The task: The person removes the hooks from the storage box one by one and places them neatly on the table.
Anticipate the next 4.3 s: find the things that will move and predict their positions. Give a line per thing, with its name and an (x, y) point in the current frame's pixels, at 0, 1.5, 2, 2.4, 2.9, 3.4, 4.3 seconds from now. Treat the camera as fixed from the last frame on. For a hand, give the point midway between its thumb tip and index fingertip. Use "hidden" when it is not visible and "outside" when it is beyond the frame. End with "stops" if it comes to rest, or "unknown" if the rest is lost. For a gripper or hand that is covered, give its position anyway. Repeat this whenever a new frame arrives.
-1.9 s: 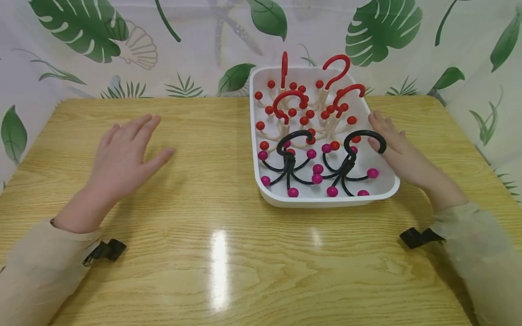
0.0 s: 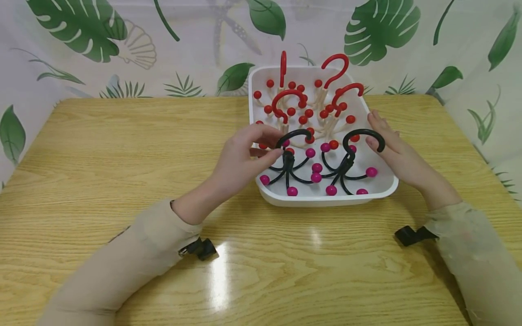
black hook with pink ball tips: (288, 159) (290, 160) (292, 158) (291, 153) (274, 136) (239, 120) (193, 109)
left hand: (289, 146) (296, 140) (297, 132) (296, 121) (275, 104) (237, 85) (190, 79)

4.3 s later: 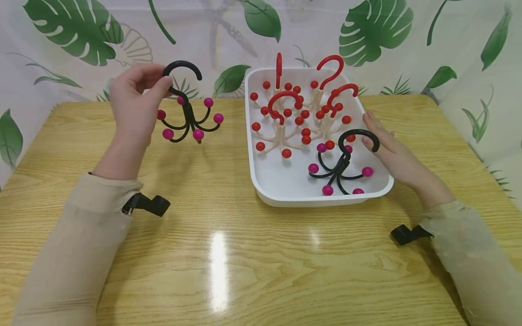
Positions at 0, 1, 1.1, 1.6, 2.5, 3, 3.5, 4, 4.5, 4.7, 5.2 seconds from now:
black hook with pink ball tips: (188, 111) (176, 110) (177, 110) (172, 109) stops
left hand: (186, 81) (174, 85) (173, 85) (169, 88) (168, 86) (191, 79) (253, 96) (282, 106) (282, 107) (283, 107) (282, 99)
right hand: (364, 130) (364, 136) (366, 139) stops

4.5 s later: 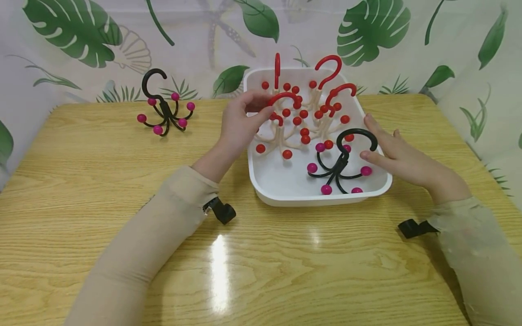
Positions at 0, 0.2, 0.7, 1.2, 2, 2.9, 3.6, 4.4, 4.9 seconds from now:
red and beige hook with red ball tips: (279, 130) (280, 131) (281, 127) (268, 106) (228, 88) (212, 101) (215, 108) stops
left hand: (280, 107) (281, 107) (280, 99) (261, 74) (219, 56) (209, 75) (213, 85) stops

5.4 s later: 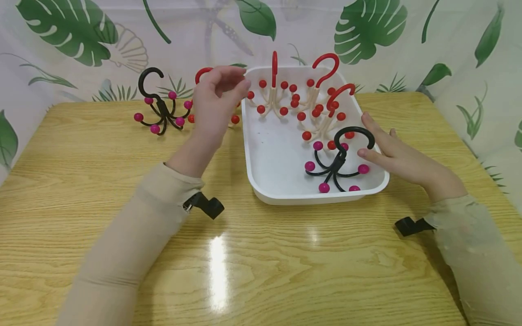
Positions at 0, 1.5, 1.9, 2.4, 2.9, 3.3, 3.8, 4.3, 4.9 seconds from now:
black hook with pink ball tips: (338, 160) (338, 160) (338, 162) (338, 160) (338, 158) (333, 149) (296, 142) (247, 132) (203, 134)
left hand: (257, 83) (345, 141) (344, 144) (343, 146) (344, 139) (337, 123) (300, 106) (248, 99) (201, 106)

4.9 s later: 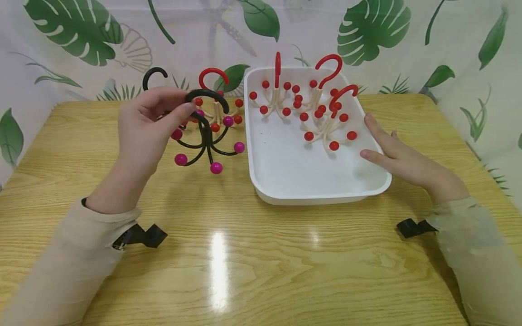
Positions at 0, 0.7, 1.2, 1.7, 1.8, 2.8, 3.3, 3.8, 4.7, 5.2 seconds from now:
black hook with pink ball tips: (206, 134) (169, 132) (156, 133) (160, 137) (161, 137) (161, 139) stops
left hand: (205, 106) (164, 106) (150, 108) (157, 114) (158, 114) (155, 120) (155, 118) (155, 104) (206, 87) (258, 93)

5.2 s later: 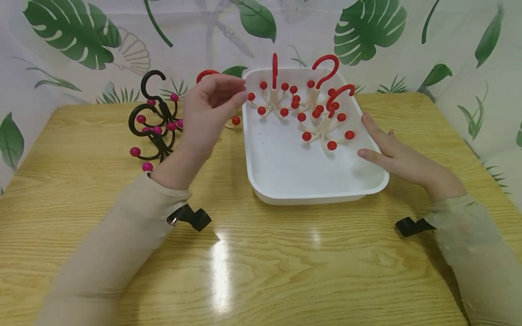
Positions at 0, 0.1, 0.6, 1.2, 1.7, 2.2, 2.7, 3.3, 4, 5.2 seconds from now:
red and beige hook with red ball tips: (326, 122) (326, 122) (326, 122) (326, 122) (326, 122) (327, 125) (328, 132) (321, 126) (284, 117) (209, 131)
left hand: (254, 95) (267, 96) (303, 98) (328, 97) (338, 104) (341, 109) (339, 111) (332, 98) (292, 80) (211, 98)

